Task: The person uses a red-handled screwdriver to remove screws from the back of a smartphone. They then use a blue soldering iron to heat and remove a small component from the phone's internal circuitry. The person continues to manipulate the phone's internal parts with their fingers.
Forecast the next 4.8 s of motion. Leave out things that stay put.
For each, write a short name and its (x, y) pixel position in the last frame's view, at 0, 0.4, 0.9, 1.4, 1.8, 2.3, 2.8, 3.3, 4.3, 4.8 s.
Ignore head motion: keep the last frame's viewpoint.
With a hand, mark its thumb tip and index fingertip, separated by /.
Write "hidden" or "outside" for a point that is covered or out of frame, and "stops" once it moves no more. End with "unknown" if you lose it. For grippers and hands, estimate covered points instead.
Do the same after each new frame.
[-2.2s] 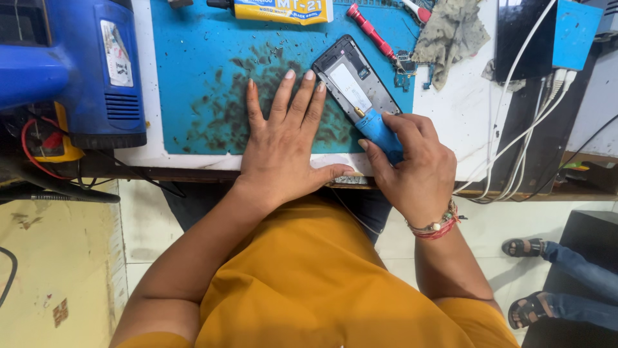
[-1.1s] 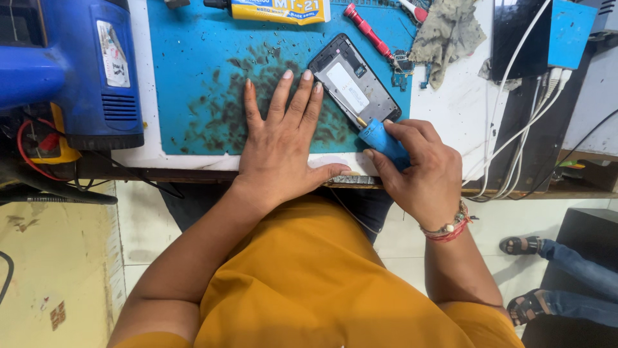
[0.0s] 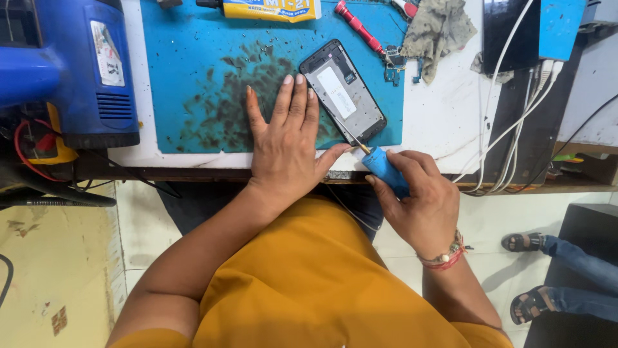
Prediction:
blue soldering-iron-like rotary tool: (385, 171) (390, 188) (399, 201) (398, 196) (382, 172) (366, 150) (355, 130) (357, 128) (459, 115) (459, 115)
opened smartphone frame: (342, 92) (341, 94) (341, 95) (342, 92) (339, 85) (338, 82) (338, 80) (336, 82) (333, 81) (310, 94)
left hand: (346, 150)/(308, 94) (349, 150)/(308, 94) (348, 152)/(308, 96) (349, 151)/(312, 97) (347, 149)/(313, 97) (343, 147)/(314, 99) (341, 148)/(313, 95) (340, 149)/(314, 97) (327, 154)/(297, 93) (325, 156)/(282, 95)
right hand: (371, 178)/(390, 155) (377, 193)/(396, 174) (385, 206)/(404, 184) (385, 198)/(402, 177) (370, 180)/(386, 157) (359, 158)/(373, 131) (350, 141)/(363, 113) (347, 137)/(365, 111) (343, 129)/(367, 102) unknown

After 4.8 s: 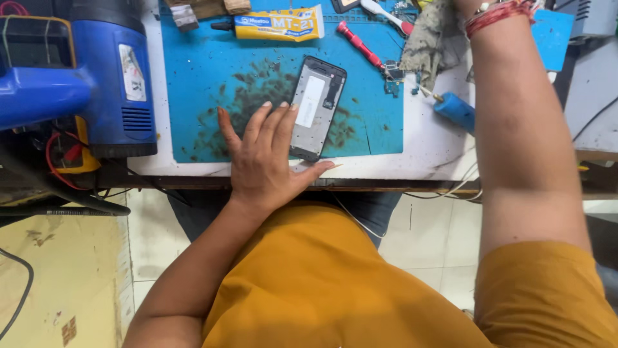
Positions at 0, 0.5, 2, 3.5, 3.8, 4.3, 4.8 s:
thin pink-handled tool: hidden hidden hidden hidden (392, 88) (388, 82) (381, 122)
left hand: (330, 166)/(289, 110) (319, 163)/(299, 131) (315, 169)/(289, 106) stops

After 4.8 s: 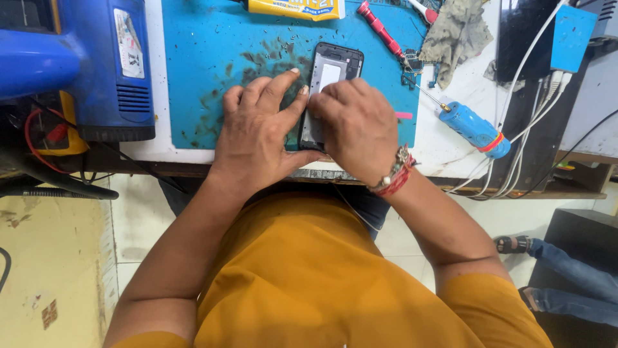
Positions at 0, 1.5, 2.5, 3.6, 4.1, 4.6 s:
thin pink-handled tool: (402, 115) (412, 79) (400, 126) (421, 83) (416, 83) (414, 89)
right hand: (323, 116)/(313, 104) (334, 42)/(333, 38) (325, 125)/(311, 108) (341, 48)/(338, 45) (333, 39)/(336, 36) (335, 39)/(338, 37)

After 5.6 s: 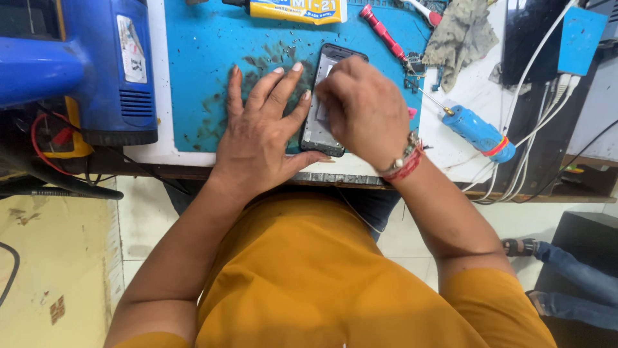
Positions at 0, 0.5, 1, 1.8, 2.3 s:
thin pink-handled tool: (411, 112) (406, 131) (407, 135) (401, 146) (422, 103)
right hand: (328, 88)/(328, 86) (328, 108)/(323, 105) (325, 114)/(321, 110) (318, 156)/(313, 152) (342, 72)/(342, 70)

